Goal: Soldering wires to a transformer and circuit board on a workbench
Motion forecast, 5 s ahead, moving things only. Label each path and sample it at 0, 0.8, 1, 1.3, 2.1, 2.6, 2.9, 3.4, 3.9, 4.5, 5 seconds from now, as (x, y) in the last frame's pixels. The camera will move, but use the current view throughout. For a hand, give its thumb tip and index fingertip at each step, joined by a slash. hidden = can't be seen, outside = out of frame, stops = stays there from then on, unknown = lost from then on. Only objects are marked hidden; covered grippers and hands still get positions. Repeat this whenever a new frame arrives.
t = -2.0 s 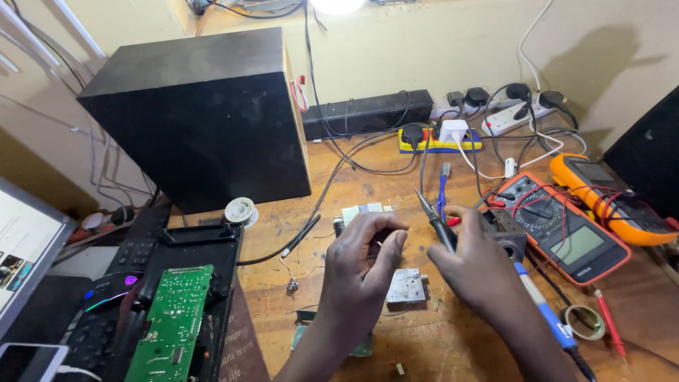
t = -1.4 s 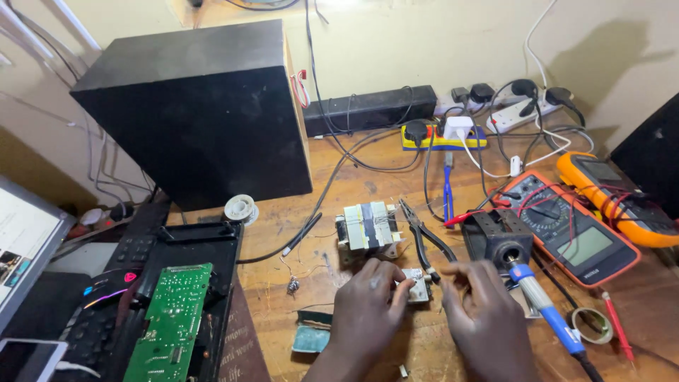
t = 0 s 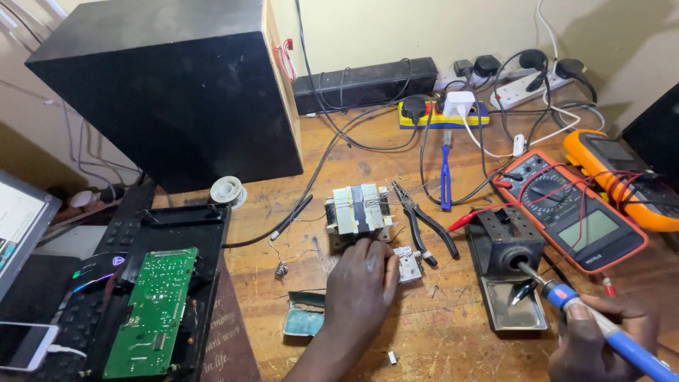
blue soldering iron: (563, 298) (590, 334) (596, 288) (532, 235) (454, 312) (448, 316) (457, 304) (445, 310) (443, 317) (440, 312) (444, 309)
right hand: (585, 306)/(587, 306) (616, 343)/(596, 325) (572, 315)/(587, 293) (489, 270)/(518, 244) (468, 332)/(470, 317) (460, 331)/(458, 324) (476, 309)/(475, 304) (465, 322)/(461, 314) (452, 332)/(452, 329) (454, 327)/(457, 322) (459, 326)/(460, 321)

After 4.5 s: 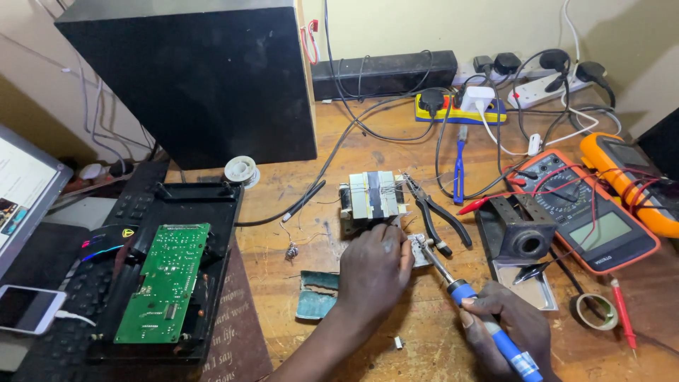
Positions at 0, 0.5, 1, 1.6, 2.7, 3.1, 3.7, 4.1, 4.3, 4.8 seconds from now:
right hand: (466, 315)/(468, 310) (470, 314)/(471, 309) (472, 313)/(472, 306) (472, 310)/(473, 303) (465, 313)/(464, 311) (475, 310)/(475, 301) (480, 307)/(481, 301) (481, 309)/(479, 301) (482, 308)/(482, 298) (486, 309)/(485, 300)

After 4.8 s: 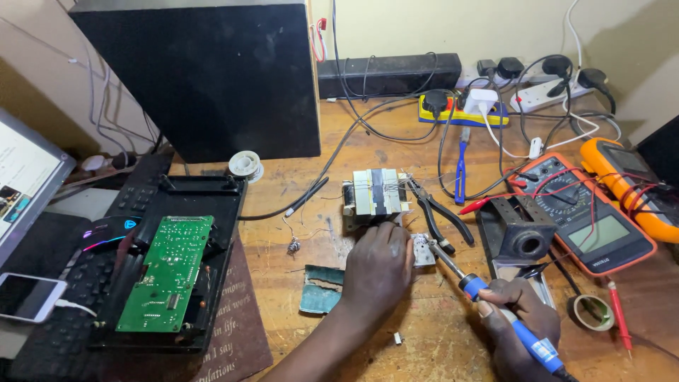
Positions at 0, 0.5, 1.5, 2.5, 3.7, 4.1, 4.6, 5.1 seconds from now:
right hand: (486, 308)/(485, 298) (483, 308)/(482, 301) (481, 310)/(482, 304) (487, 307)/(487, 301) (488, 309)/(490, 301) (499, 312)/(498, 302) stops

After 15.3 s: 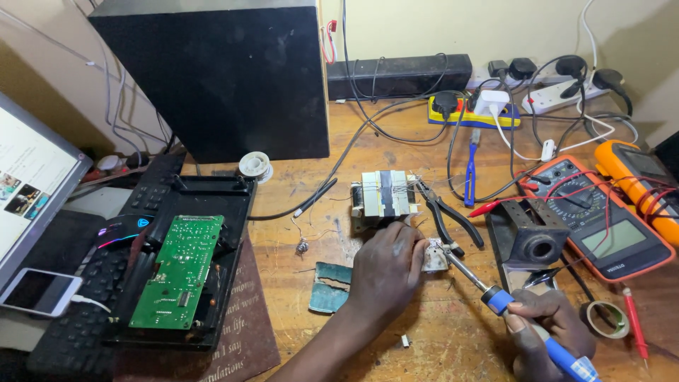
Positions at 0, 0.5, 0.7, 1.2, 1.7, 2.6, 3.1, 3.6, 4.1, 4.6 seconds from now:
blue soldering iron: (498, 300) (503, 301) (501, 299) (497, 297) (498, 297) (499, 296) (495, 297) (496, 301) (507, 302) (571, 298)
right hand: (513, 318)/(514, 313) (514, 319)/(521, 314) (517, 318)/(517, 314) (511, 315)/(512, 309) (513, 316)/(516, 310) (516, 316)/(515, 303) (510, 316)/(513, 309) (513, 319)/(512, 312) (522, 321)/(525, 312) (574, 318)/(592, 313)

